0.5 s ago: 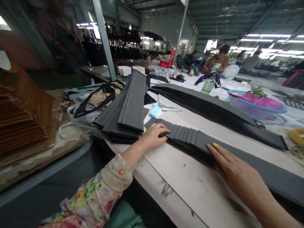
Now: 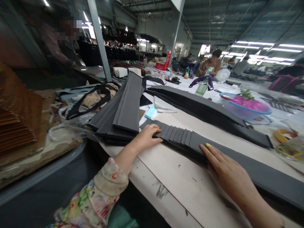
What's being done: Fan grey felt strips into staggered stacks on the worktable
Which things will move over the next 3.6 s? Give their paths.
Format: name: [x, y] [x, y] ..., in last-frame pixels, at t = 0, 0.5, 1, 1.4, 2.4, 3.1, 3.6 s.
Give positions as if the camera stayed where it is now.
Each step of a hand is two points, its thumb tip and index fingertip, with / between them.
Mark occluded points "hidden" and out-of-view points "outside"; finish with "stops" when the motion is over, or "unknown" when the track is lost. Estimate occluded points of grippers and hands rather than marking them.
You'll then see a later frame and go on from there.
stack of grey felt strips: [228, 155] [243, 162] [300, 192] outside [242, 100] [216, 97] [213, 98]
left hand: [162, 140]/[162, 132] [166, 136]/[166, 128] [203, 142]/[201, 146] [209, 143]/[209, 144] [202, 88]/[201, 92] [188, 89]/[188, 94] [188, 90]/[187, 95]
right hand: [211, 162]/[202, 147] [212, 160]/[202, 146] [218, 161]/[209, 144] [225, 167]/[218, 148] [288, 130]/[287, 115] [246, 115]/[243, 106] [245, 117]/[245, 107]

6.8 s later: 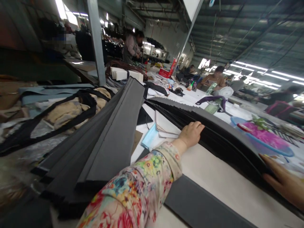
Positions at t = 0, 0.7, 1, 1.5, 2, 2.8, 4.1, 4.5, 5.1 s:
stack of grey felt strips: [197, 206] outside [229, 226] [224, 224] [224, 224] [224, 224] outside outside outside
clear jar with yellow lid: hidden outside outside outside outside [295, 167] outside stops
left hand: [200, 133]/[205, 128] [240, 227]/[236, 223] [216, 201]/[215, 202] [212, 201]/[211, 198] [212, 200]/[211, 198] [210, 200]/[211, 196] [176, 150]/[179, 146] [171, 169]/[174, 166] [174, 180]/[186, 176]
right hand: [265, 172]/[264, 155] outside/[205, 202] outside/[208, 198] outside outside [296, 159]/outside outside outside/[199, 204] outside/[224, 217]

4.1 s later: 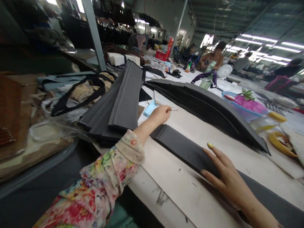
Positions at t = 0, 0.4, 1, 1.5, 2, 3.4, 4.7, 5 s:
stack of grey felt strips: [214, 163] [210, 164] [221, 170] [221, 171] [222, 170] [224, 171] [226, 174] [227, 174]
left hand: [169, 113]/[172, 111] [166, 127]/[168, 126] [168, 133]/[177, 131] [167, 133]/[178, 132] [170, 135]/[177, 132] [175, 132]/[179, 131] [176, 134]/[176, 131] [177, 130]/[177, 130]
right hand: [201, 171]/[202, 149] [184, 163]/[184, 143] [200, 171]/[201, 148] [203, 172]/[203, 150] [204, 173]/[204, 152] [207, 176]/[206, 155] [209, 175]/[198, 161] [207, 175]/[199, 161]

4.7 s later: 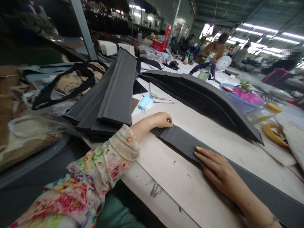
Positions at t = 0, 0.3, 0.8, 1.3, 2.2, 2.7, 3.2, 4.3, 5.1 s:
left hand: [172, 127]/[172, 124] [173, 122]/[173, 123] [181, 127]/[181, 128] [173, 127]/[174, 125] [171, 122]/[172, 123] [180, 123]/[182, 120] [169, 127]/[175, 122] [168, 125]/[166, 125] [169, 120]/[175, 118]
right hand: [204, 167]/[194, 153] [202, 166]/[194, 153] [202, 166]/[197, 150] [211, 167]/[198, 154] [210, 168]/[198, 153] [203, 167]/[199, 148] [212, 167]/[198, 152] [204, 168]/[197, 153] [198, 166]/[192, 151]

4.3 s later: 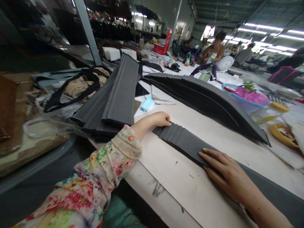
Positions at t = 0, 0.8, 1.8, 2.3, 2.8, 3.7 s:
stack of grey felt strips: [226, 165] [226, 165] [258, 187] [256, 182] outside [237, 97]
left hand: [170, 125]/[168, 126] [171, 121]/[176, 119] [196, 163]/[198, 147] [197, 143]/[198, 142] [248, 78]/[262, 76] [215, 91]/[223, 87]
right hand: [207, 168]/[199, 153] [200, 166]/[195, 151] [214, 165]/[206, 152] [269, 198]/[256, 175] outside [264, 128]/[263, 118]

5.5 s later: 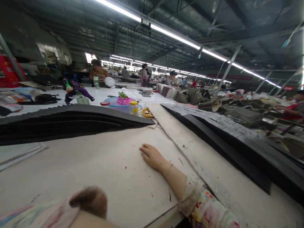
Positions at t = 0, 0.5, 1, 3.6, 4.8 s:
stack of grey felt strips: [268, 158] [268, 158] [268, 158] hidden outside

